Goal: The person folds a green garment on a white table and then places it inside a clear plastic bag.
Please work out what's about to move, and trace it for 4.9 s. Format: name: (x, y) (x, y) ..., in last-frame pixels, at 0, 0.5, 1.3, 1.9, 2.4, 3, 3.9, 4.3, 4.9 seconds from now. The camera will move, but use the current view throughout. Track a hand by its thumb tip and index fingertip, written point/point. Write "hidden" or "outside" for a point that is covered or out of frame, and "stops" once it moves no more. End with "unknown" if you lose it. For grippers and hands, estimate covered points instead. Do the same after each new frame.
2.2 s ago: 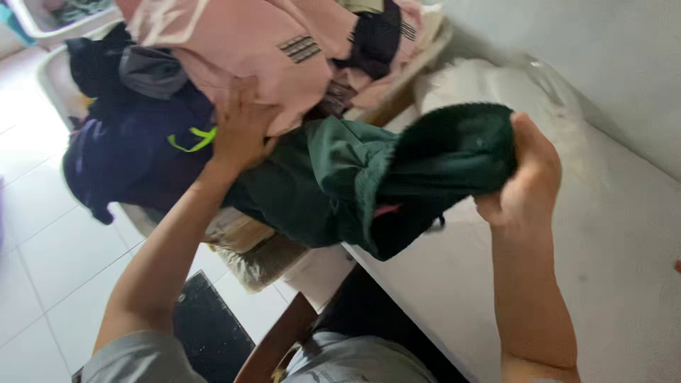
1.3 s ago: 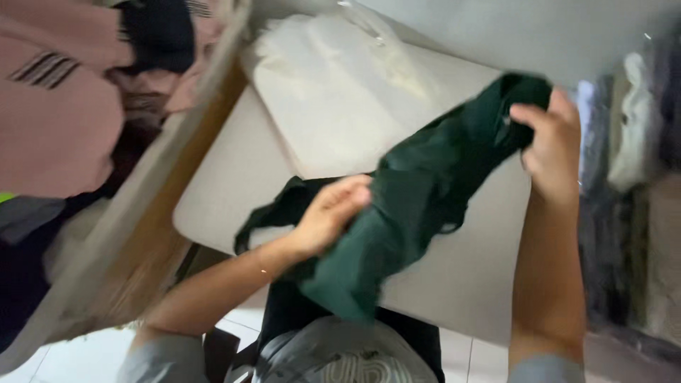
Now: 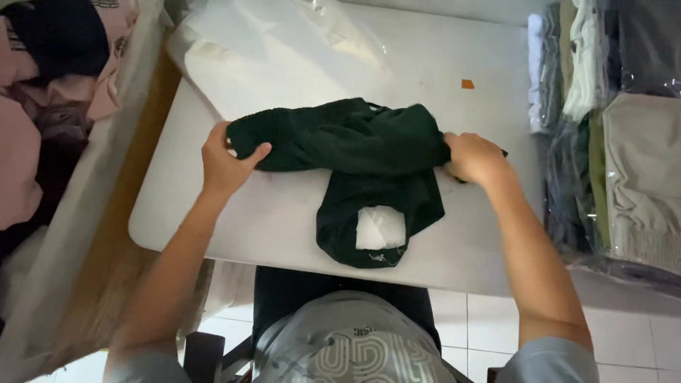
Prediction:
dark green shorts: (356, 154) (337, 197) (352, 198) (364, 192) (362, 197) (348, 181) (347, 156) (347, 157) (358, 174)
left hand: (271, 150)/(246, 132) (304, 138)/(288, 137) (275, 194)/(261, 187) (318, 177)/(305, 178) (332, 153)/(323, 155) (276, 106)/(261, 101) (235, 96)/(252, 99) (255, 167)/(259, 172) (263, 131)/(255, 116)
right hand: (447, 169)/(445, 138) (359, 217)/(343, 185) (462, 153)/(484, 145) (481, 149)/(478, 145) (465, 138)/(479, 145) (433, 161)/(438, 152) (456, 98)/(457, 84) (432, 181)/(455, 166) (472, 170)/(489, 173)

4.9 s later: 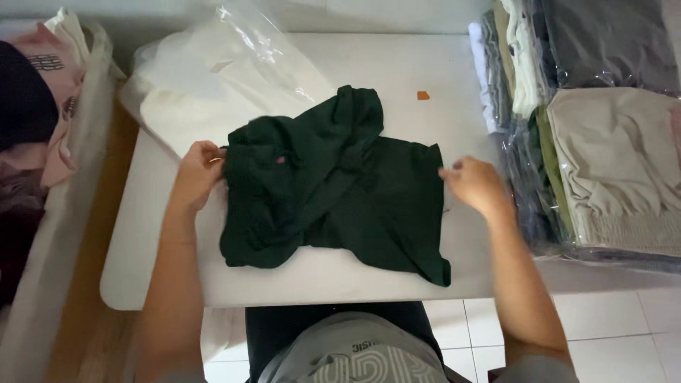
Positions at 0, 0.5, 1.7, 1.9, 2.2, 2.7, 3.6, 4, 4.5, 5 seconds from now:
dark green shorts: (330, 191) (336, 189) (334, 195) (337, 203) (337, 206) (331, 204) (334, 199) (344, 212) (342, 212) (344, 201)
left hand: (229, 163)/(218, 149) (259, 165)/(255, 145) (209, 234)/(185, 218) (234, 234)/(204, 211) (234, 159)/(215, 167) (232, 168)/(215, 183) (216, 167)/(202, 131) (226, 163)/(235, 162) (237, 157)/(244, 173) (196, 164)/(196, 151)
right hand: (438, 171)/(456, 172) (434, 135)/(442, 136) (470, 239)/(472, 219) (446, 223)/(461, 208) (423, 130)/(444, 133) (363, 155)/(371, 144) (411, 125)/(418, 116) (427, 215)/(420, 206) (429, 127)/(439, 126) (466, 110)/(469, 110)

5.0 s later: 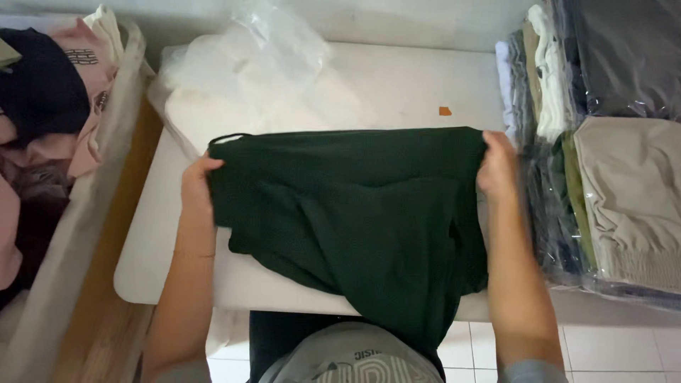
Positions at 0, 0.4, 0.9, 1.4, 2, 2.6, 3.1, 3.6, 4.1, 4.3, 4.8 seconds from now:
dark green shorts: (356, 213) (357, 220) (356, 214) (356, 214) (357, 207) (347, 189) (354, 231) (352, 228) (356, 209) stops
left hand: (215, 166)/(216, 154) (261, 165)/(242, 157) (204, 165)/(215, 158) (246, 240)/(222, 178) (267, 196)/(258, 170) (188, 154)/(201, 141) (243, 219)/(233, 226) (262, 169)/(253, 172) (255, 139)/(243, 133) (269, 140)/(259, 141) (228, 123)/(222, 132)
right hand: (486, 131)/(489, 130) (451, 156)/(474, 143) (463, 174)/(467, 171) (451, 230)/(469, 216) (437, 184)/(460, 176) (534, 100)/(548, 85) (471, 232)/(487, 237) (447, 156)/(460, 160) (462, 134)/(470, 130) (450, 145)/(458, 137) (463, 130)/(475, 127)

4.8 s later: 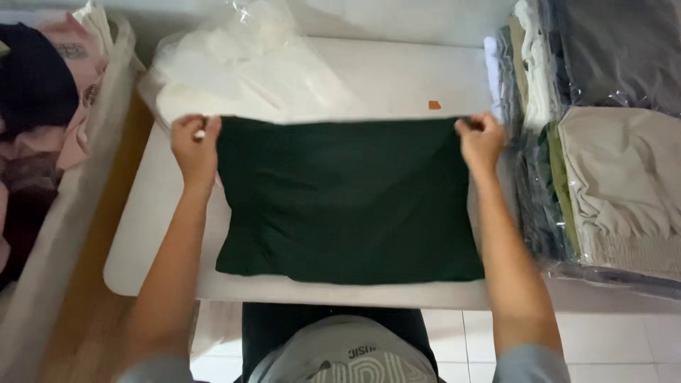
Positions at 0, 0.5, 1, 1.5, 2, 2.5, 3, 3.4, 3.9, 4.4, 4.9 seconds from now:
left hand: (219, 118)/(212, 127) (356, 284)/(359, 263) (355, 337)/(364, 321) (432, 282)/(441, 286) (448, 281)/(454, 285) (462, 282)/(463, 285) (428, 315)/(434, 293) (422, 327)/(433, 310) (328, 249)/(331, 246) (327, 276)/(337, 255) (250, 206)/(247, 200)
right hand: (453, 125)/(464, 122) (434, 198)/(455, 187) (430, 191)/(425, 176) (434, 129)/(450, 125) (446, 123)/(449, 123) (454, 118)/(457, 120) (355, 160)/(354, 141) (425, 137)/(437, 117) (410, 220)/(414, 189) (416, 222)/(421, 192) (416, 223)/(421, 193)

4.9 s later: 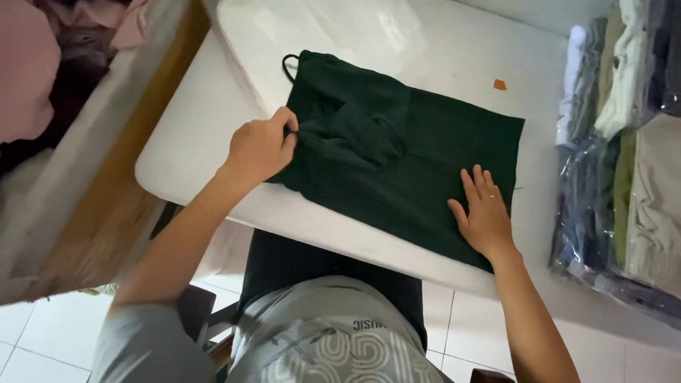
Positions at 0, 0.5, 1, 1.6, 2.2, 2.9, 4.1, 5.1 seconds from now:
left hand: (292, 139)/(290, 132) (290, 185)/(251, 152) (277, 147)/(258, 136) (269, 171)/(279, 171) (260, 177)/(263, 161) (379, 243)/(378, 238) (383, 243)/(375, 192) (292, 212)/(288, 219)
right hand: (449, 200)/(462, 172) (451, 201)/(463, 172) (452, 201)/(463, 174) (392, 224)/(385, 190) (394, 235)/(376, 217) (411, 183)/(407, 154) (445, 212)/(479, 188) (445, 210)/(480, 188)

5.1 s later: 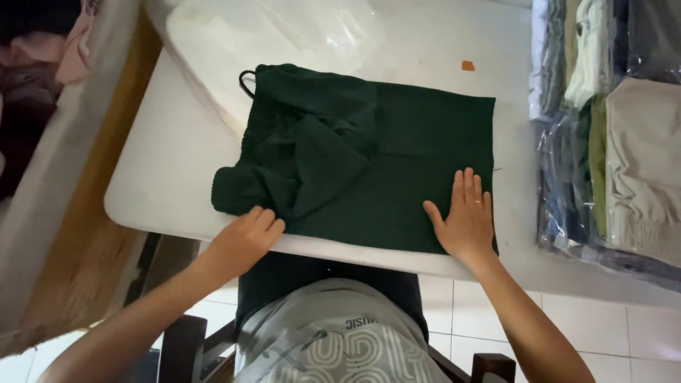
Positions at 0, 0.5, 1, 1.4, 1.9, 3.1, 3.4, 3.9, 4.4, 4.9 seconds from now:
left hand: (273, 224)/(270, 232) (259, 231)/(256, 233) (247, 210)/(246, 168) (248, 202)/(255, 193) (247, 200)/(253, 198) (299, 86)/(294, 71) (287, 70)/(282, 73) (292, 81)/(280, 80) (294, 79)/(287, 87) (295, 74)/(277, 79)
right hand: (426, 201)/(458, 174) (424, 204)/(457, 175) (297, 167)/(287, 133) (372, 113)/(372, 101) (478, 219)/(487, 207) (450, 111)/(460, 107) (475, 100)/(491, 102) (480, 108)/(494, 104) (484, 109)/(497, 105) (490, 104)/(506, 98)

